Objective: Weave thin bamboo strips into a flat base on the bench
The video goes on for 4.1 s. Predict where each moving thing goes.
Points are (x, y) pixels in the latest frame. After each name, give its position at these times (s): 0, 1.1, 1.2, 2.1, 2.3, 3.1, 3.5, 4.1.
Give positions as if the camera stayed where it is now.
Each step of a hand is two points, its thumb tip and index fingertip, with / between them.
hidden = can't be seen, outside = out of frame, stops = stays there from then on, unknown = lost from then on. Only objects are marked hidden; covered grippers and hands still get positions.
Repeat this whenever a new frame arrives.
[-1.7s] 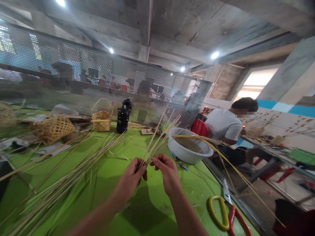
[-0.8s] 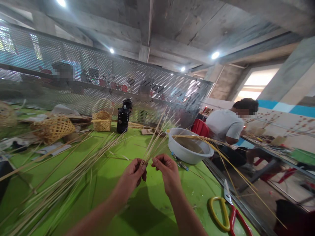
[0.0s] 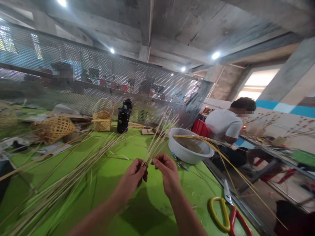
bundle of thin pale bamboo strips: (156, 144) (157, 145) (157, 145) (159, 146) (160, 146) (159, 148) (161, 149) (164, 151)
left hand: (148, 165)/(146, 170) (150, 166)/(148, 169) (150, 166)/(149, 169) (150, 166)/(150, 171) (149, 164)/(149, 170) (147, 165)/(149, 169) (150, 167)/(150, 171) (151, 170)/(152, 178)

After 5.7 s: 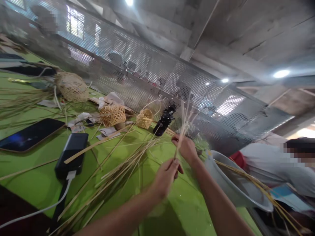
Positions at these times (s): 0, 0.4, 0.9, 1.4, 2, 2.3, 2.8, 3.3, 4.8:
bundle of thin pale bamboo strips: (182, 136) (168, 123) (184, 140) (181, 139) (182, 140) (186, 148) (188, 146) (185, 138) (187, 140)
single thin bamboo strip: hidden (197, 148) (198, 173) (187, 191) (185, 183) (189, 183) (195, 183) hidden hidden
left hand: (181, 158)/(181, 172) (174, 151)/(172, 160) (187, 166)/(186, 169) (188, 167)/(181, 168) (185, 165)/(183, 167) (187, 170)/(187, 171) (188, 168)/(189, 170) (186, 165)/(183, 168) (186, 165)/(184, 171)
right hand: (174, 141)/(172, 142) (204, 154)/(204, 155) (198, 177)/(196, 176) (185, 176)/(184, 179) (184, 180)/(182, 180) (191, 175)/(189, 176) (197, 178)/(198, 178) (172, 182)/(172, 179) (193, 175)/(189, 175)

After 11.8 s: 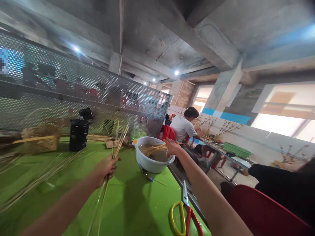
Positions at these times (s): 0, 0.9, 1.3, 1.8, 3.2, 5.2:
bundle of thin pale bamboo strips: (113, 161) (116, 176) (116, 178) (116, 178) (116, 178) hidden
bunch of long yellow bamboo strips: (161, 147) (161, 145) (162, 137) (170, 116) (139, 141) (131, 143)
left hand: (120, 156)/(120, 159) (123, 168)/(118, 174) (129, 154)/(126, 145) (147, 135)/(145, 120) (127, 140)/(135, 130) unknown
right hand: (168, 157)/(163, 140) (163, 147)/(164, 145) (164, 137)/(163, 137) (152, 124)/(150, 124) (147, 158)/(148, 145) (158, 149)/(154, 146)

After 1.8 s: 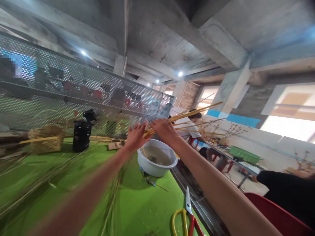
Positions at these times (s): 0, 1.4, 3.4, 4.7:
bundle of thin pale bamboo strips: (116, 185) (116, 185) hidden (100, 184)
bunch of long yellow bamboo strips: (172, 120) (141, 143) (133, 145) (133, 145)
left hand: (149, 137)/(147, 122) (129, 142)/(138, 132) unknown
right hand: (154, 126)/(152, 127) (149, 160)/(151, 148) (160, 152)/(157, 149) (108, 186)/(106, 187)

